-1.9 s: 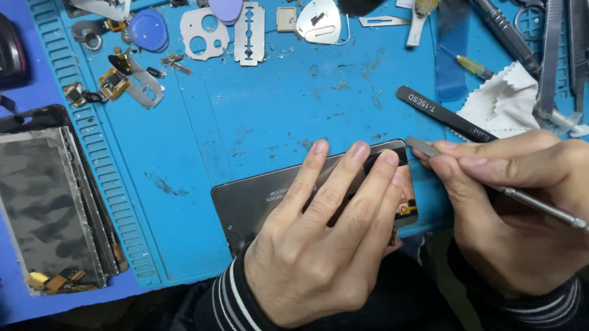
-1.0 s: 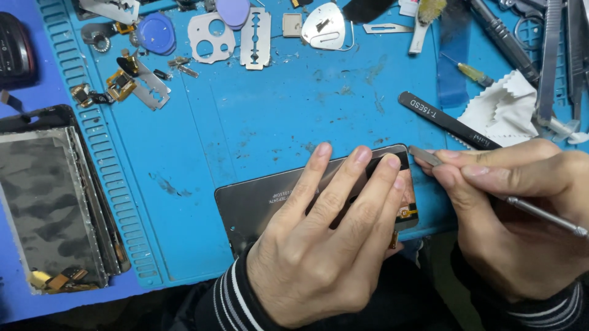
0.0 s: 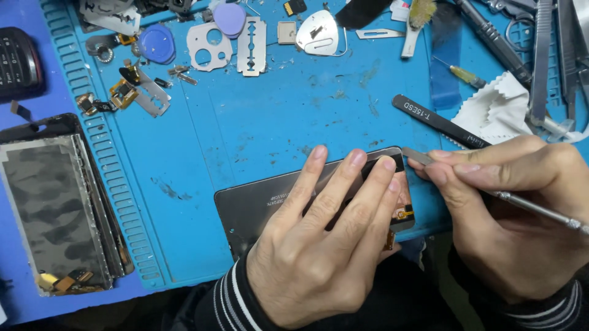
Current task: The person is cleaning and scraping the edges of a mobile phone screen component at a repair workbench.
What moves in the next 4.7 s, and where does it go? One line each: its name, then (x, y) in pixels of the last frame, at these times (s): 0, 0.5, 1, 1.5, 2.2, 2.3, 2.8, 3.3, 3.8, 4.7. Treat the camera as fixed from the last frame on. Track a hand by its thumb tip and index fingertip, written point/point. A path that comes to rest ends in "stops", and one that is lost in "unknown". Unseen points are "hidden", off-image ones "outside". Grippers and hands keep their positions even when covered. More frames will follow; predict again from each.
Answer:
metal craft knife with flat blade: (503, 195) (506, 200) (510, 200) (515, 199) (524, 197) (535, 210) (505, 166) (504, 188) (534, 213) (528, 212)
phone screen panel with orange flex cable: (314, 205) (315, 205) (317, 207) (317, 209) (318, 215) (319, 215) (313, 193) (314, 207) (314, 223) (322, 220)
left hand: (395, 228)/(399, 177) (397, 229)/(400, 178) (399, 236)/(400, 183) (401, 236)/(401, 181) (402, 247)/(405, 189) (406, 251)/(412, 187) (375, 190)/(401, 173) (388, 206)/(404, 187) (396, 263)/(408, 194) (402, 246)/(409, 191)
right hand: (433, 165)/(484, 165) (436, 169)/(489, 175) (433, 165)/(487, 180) (432, 168)/(487, 184) (436, 162)/(497, 185) (445, 172)/(503, 197) (461, 141)/(492, 152) (447, 160)/(473, 192) (454, 177)/(480, 201) (434, 172)/(489, 189)

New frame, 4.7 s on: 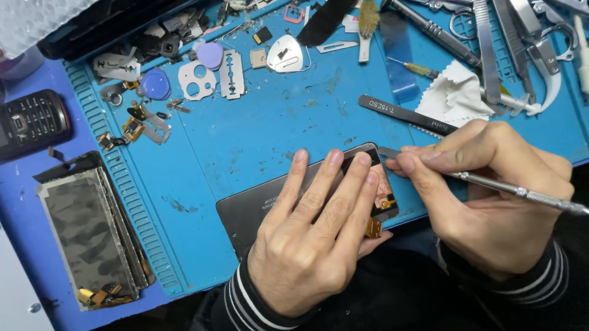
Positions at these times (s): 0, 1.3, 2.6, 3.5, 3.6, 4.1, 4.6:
metal craft knife with flat blade: (480, 180) (474, 172) (463, 168) (454, 163) (451, 162) (445, 160) (452, 162)
phone screen panel with orange flex cable: (307, 208) (304, 205) (302, 205) (298, 202) stops
left hand: (381, 225)/(374, 174) (375, 225)/(370, 174) (373, 223)/(366, 173) (369, 219)/(361, 172) (367, 214)/(359, 171) (358, 205)/(358, 165) (355, 201)/(355, 166)
right hand: (400, 159)/(443, 165) (407, 153)/(455, 154) (390, 150)/(436, 158) (386, 150)/(432, 153) (392, 152)/(430, 149) (391, 151)/(428, 140) (401, 159)/(435, 146)

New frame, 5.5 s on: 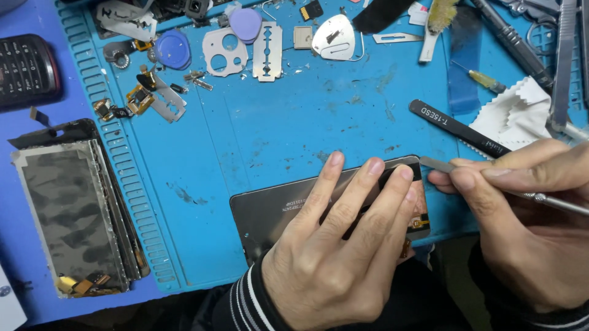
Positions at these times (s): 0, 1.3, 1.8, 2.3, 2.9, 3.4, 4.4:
metal craft knife with flat blade: (525, 194) (523, 193) (522, 192) (521, 195) (521, 190) (549, 188) (519, 193)
phone screen panel with orange flex cable: (329, 214) (328, 216) (327, 216) (327, 218) (327, 219) (313, 219) (304, 216)
left hand: (403, 228)/(414, 185) (403, 232)/(413, 189) (405, 231)/(413, 189) (404, 234)/(413, 189) (405, 235)/(412, 191) (395, 235)/(400, 192) (385, 204)/(382, 193)
right hand: (460, 170)/(483, 178) (456, 172)/(492, 164) (452, 171)/(493, 164) (452, 177)/(495, 166) (451, 169)/(497, 164) (491, 178)/(533, 168) (455, 175)/(496, 160)

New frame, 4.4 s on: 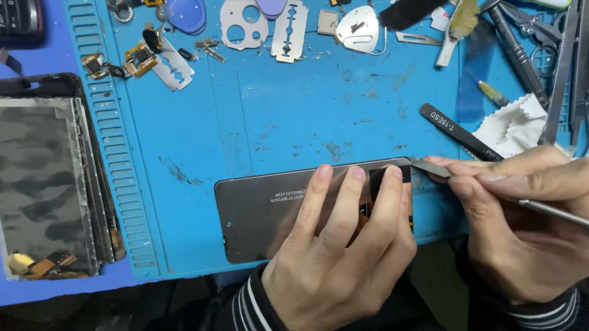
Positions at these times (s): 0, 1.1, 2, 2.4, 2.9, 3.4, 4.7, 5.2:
metal craft knife with flat blade: (521, 201) (515, 198) (519, 203) (511, 206) (522, 187) (530, 185) (537, 155) (534, 155)
left hand: (399, 203)/(402, 191) (392, 210)/(401, 197) (394, 208)/(397, 202) (393, 212)/(397, 203) (393, 213)/(393, 207) (394, 213)/(392, 206) (390, 214)/(388, 206) (387, 214)/(391, 205)
right hand: (459, 180)/(503, 169) (452, 181)/(494, 171) (458, 179)/(496, 172) (447, 177)/(494, 174) (463, 174)/(497, 163) (467, 172)/(483, 175) (472, 150)/(475, 149) (474, 159)/(466, 155)

